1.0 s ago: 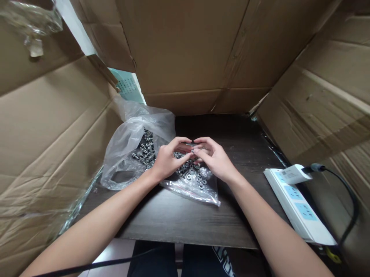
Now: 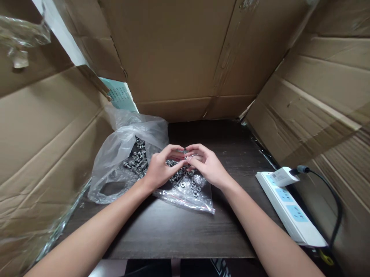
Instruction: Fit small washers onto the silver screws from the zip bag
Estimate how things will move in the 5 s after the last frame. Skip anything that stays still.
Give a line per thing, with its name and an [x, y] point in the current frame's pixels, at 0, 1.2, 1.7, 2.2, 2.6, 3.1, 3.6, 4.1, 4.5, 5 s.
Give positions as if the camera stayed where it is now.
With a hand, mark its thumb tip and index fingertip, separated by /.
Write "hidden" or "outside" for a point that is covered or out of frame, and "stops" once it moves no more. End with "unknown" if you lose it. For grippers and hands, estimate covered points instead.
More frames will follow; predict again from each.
left hand: [187, 162]/[184, 151] [187, 163]/[185, 151] [187, 162]/[186, 149] [188, 162]/[185, 152] [188, 163]/[185, 151] [187, 162]/[185, 153] [188, 163]/[182, 156] [188, 163]/[176, 163] stops
right hand: [185, 159]/[186, 152] [188, 152]/[188, 153] [187, 153]/[189, 151] [184, 156]/[188, 149] [188, 152]/[189, 151] [186, 155]/[188, 150] [186, 156]/[187, 150] [186, 152]/[187, 155] [186, 154]/[187, 152] [188, 151]/[188, 153]

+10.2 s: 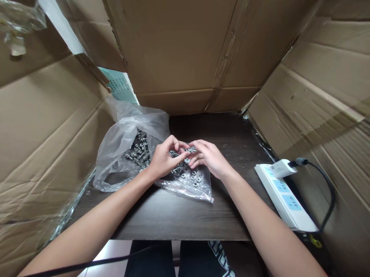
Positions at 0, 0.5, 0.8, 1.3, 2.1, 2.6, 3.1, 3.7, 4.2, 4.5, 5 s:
right hand: [190, 143]/[189, 145] [190, 146]/[188, 143] [189, 146]/[188, 142] [188, 147]/[188, 139] [187, 148]/[188, 144] [190, 144]/[188, 147] [190, 144]/[187, 145] [190, 144]/[186, 145] [187, 148]/[188, 140] [187, 150]/[188, 140] [189, 144]/[188, 143]

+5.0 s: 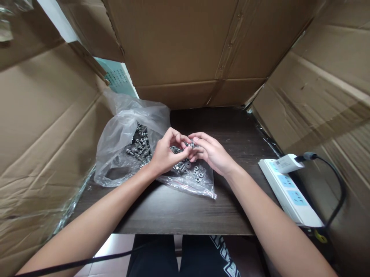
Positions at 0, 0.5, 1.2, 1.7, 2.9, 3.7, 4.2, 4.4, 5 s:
small silver washer: hidden hidden hidden hidden hidden [194, 158] [195, 154] [194, 143] [224, 171]
left hand: [191, 149]/[178, 143] [190, 151]/[181, 144] [189, 153]/[180, 144] [189, 152]/[180, 145] [176, 165]/[169, 170] [166, 147]/[162, 148] [183, 152]/[188, 149] [191, 154]/[193, 145] [186, 146]/[184, 143]
right hand: [191, 139]/[190, 138] [187, 140]/[189, 142] [189, 143]/[188, 138] [189, 141]/[189, 141] [216, 128]/[218, 127] [198, 160]/[199, 159] [197, 157]/[197, 156] [195, 148]/[197, 148] [206, 141]/[200, 142]

